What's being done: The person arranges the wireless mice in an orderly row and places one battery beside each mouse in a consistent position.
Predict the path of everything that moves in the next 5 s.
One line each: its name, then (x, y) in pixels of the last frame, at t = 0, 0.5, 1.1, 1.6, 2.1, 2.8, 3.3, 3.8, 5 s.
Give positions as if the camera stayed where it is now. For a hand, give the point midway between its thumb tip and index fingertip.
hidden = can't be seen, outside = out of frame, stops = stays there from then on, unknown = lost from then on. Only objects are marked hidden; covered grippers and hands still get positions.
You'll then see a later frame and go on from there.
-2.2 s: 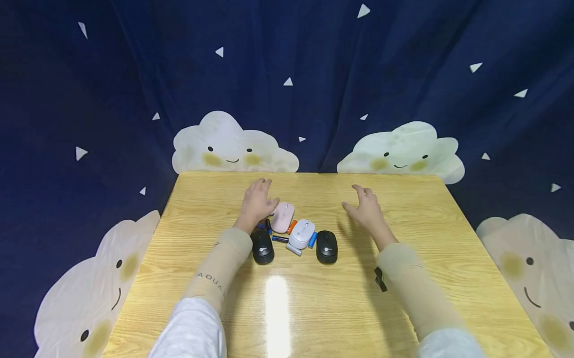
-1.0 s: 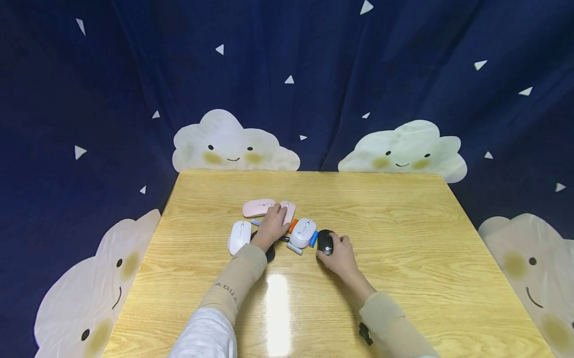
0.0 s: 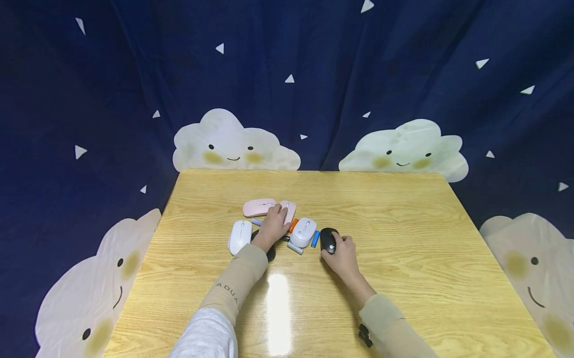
black wireless mouse: (329, 242) (352, 216) (376, 205) (384, 213) (387, 216) (386, 216) (385, 214) (389, 217) (389, 217)
right hand: (331, 241) (353, 218) (378, 205) (387, 211) (390, 214) (390, 215) (381, 209) (337, 211) (302, 226)

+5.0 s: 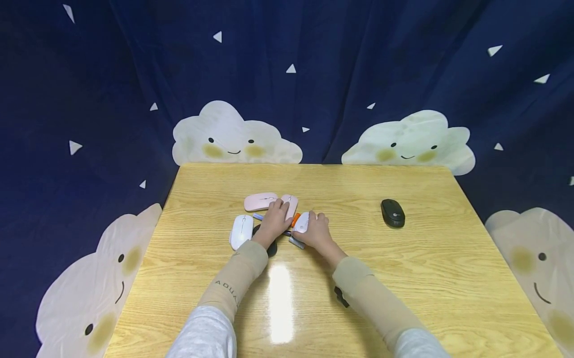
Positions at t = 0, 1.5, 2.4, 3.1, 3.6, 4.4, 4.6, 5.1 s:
small rounded white mouse: (304, 225) (324, 203) (344, 206) stops
right hand: (304, 222) (326, 203) (346, 205) stops

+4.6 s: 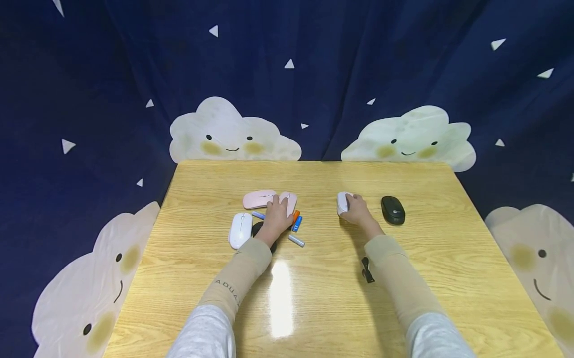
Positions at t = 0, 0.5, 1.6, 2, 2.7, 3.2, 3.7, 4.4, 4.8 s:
flat pink mouse: (288, 205) (287, 205) (292, 198) (300, 198) (312, 200) stops
left hand: (292, 208) (294, 207) (298, 200) (306, 198) (318, 200) stops

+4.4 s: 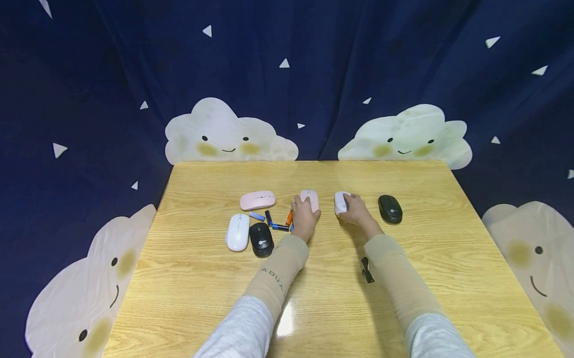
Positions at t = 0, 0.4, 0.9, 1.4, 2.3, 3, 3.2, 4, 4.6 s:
flat white mouse: (238, 232) (238, 232) (238, 232) (238, 232) (239, 229) (239, 228) (239, 228) (248, 218) (289, 219)
left hand: (317, 204) (316, 203) (304, 194) (266, 202) (247, 226) (247, 226) (248, 226) (254, 217) (294, 219)

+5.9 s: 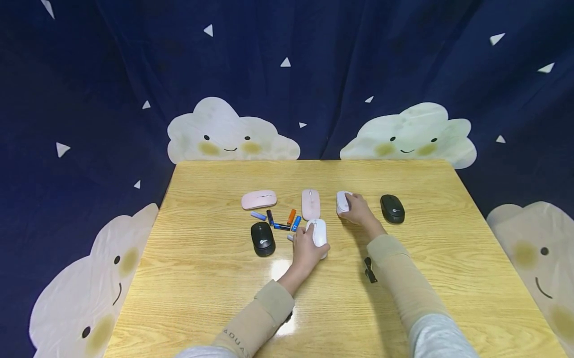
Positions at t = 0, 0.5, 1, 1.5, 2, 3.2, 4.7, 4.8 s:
left hand: (322, 233) (320, 235) (321, 236) (321, 236) (321, 236) (321, 236) (265, 230) (265, 232)

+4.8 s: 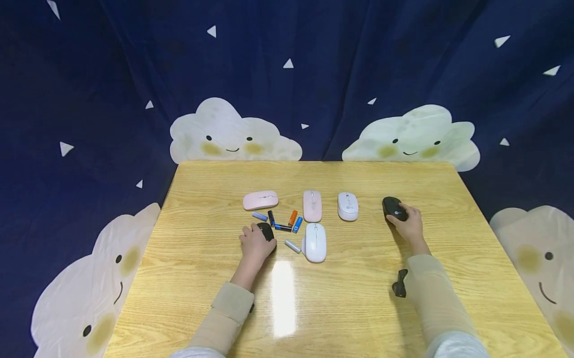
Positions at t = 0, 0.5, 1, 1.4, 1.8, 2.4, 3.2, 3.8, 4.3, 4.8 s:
black mouse with white logo: (265, 237) (265, 236) (266, 231) (287, 222) (314, 219) (346, 226) (354, 236) stops
left hand: (266, 232) (268, 234) (270, 230) (290, 220) (316, 219) (347, 224) (357, 235) (359, 238) (359, 237) (355, 223)

